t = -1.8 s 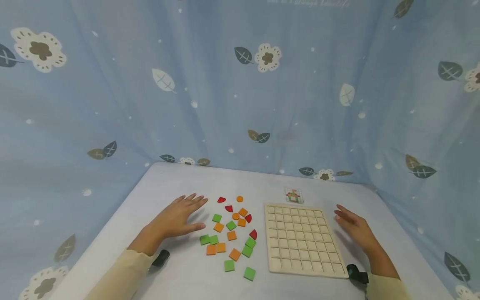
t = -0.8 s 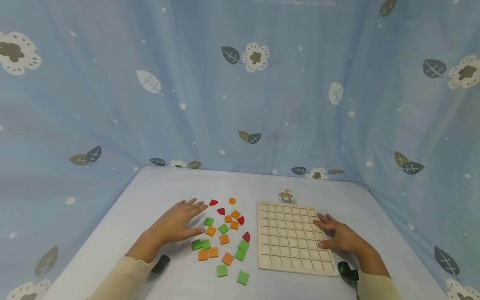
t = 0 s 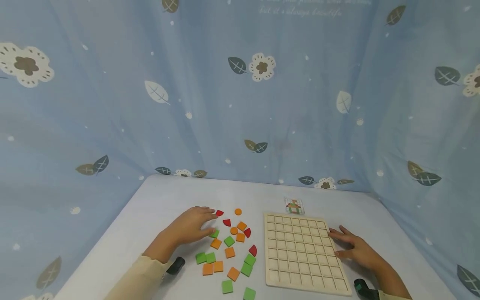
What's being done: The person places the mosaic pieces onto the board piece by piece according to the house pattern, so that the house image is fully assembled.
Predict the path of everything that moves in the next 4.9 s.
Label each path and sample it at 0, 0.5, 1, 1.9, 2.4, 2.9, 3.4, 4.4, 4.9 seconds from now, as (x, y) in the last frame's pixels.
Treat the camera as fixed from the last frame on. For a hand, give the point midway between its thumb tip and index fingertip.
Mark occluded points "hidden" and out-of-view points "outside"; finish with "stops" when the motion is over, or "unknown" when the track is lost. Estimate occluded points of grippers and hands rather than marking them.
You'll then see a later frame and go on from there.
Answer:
orange round mosaic piece: (238, 212) (238, 212) (239, 210) (241, 209) (250, 208) (273, 211) (293, 213) (302, 217) (304, 218)
left hand: (213, 227) (231, 224) (236, 214) (239, 212) (250, 211) (274, 213) (295, 216) (302, 220) (304, 221)

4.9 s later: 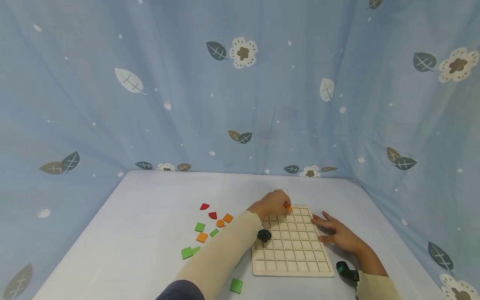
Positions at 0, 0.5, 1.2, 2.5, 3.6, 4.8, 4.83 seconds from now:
left hand: (290, 211) (290, 214) (270, 207) (227, 220) (219, 229) stops

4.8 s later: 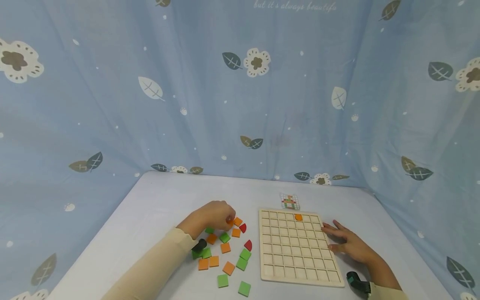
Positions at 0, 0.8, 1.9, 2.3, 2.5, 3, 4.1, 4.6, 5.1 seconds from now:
orange round mosaic piece: (229, 222) (245, 216) (276, 216) (282, 214) (283, 214) (288, 213) (291, 215) stops
left hand: (228, 228) (244, 221) (276, 221) (283, 220) (284, 218) (290, 216) (291, 219) (284, 217) (269, 220)

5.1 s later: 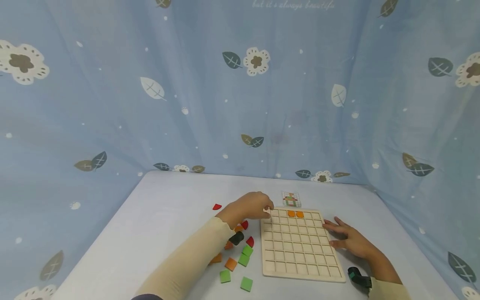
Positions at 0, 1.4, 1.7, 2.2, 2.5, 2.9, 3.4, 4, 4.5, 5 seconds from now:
orange square mosaic piece: hidden (239, 218) (245, 211) (259, 212) (271, 212) (282, 215) (292, 217) stops
left hand: (270, 217) (240, 222) (246, 215) (259, 217) (271, 218) (284, 222) (294, 224) (296, 223) (296, 225) (292, 226)

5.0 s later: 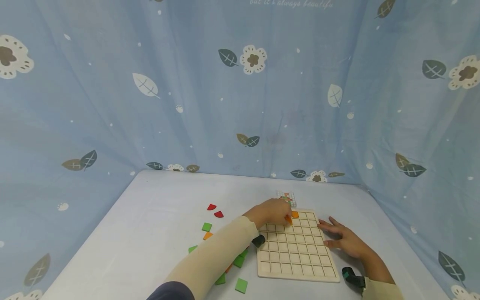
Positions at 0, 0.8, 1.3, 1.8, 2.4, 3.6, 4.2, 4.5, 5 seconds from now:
red quarter-circle mosaic piece: (240, 226) (240, 226) (240, 226) hidden hidden (249, 217) (263, 217) (271, 218) (282, 218)
left hand: (287, 226) (275, 222) (258, 222) (246, 226) (247, 226) (247, 222) (261, 223) (270, 224) (282, 224)

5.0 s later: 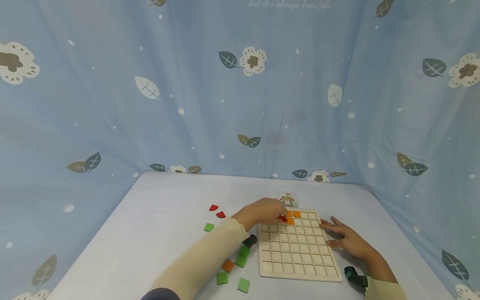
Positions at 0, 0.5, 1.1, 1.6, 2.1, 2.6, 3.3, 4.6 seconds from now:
red quarter-circle mosaic piece: (283, 218) (293, 223) (300, 228) stops
left hand: (284, 224) (292, 230) (299, 234) (300, 236) (296, 233) (294, 234) (273, 228) (228, 231)

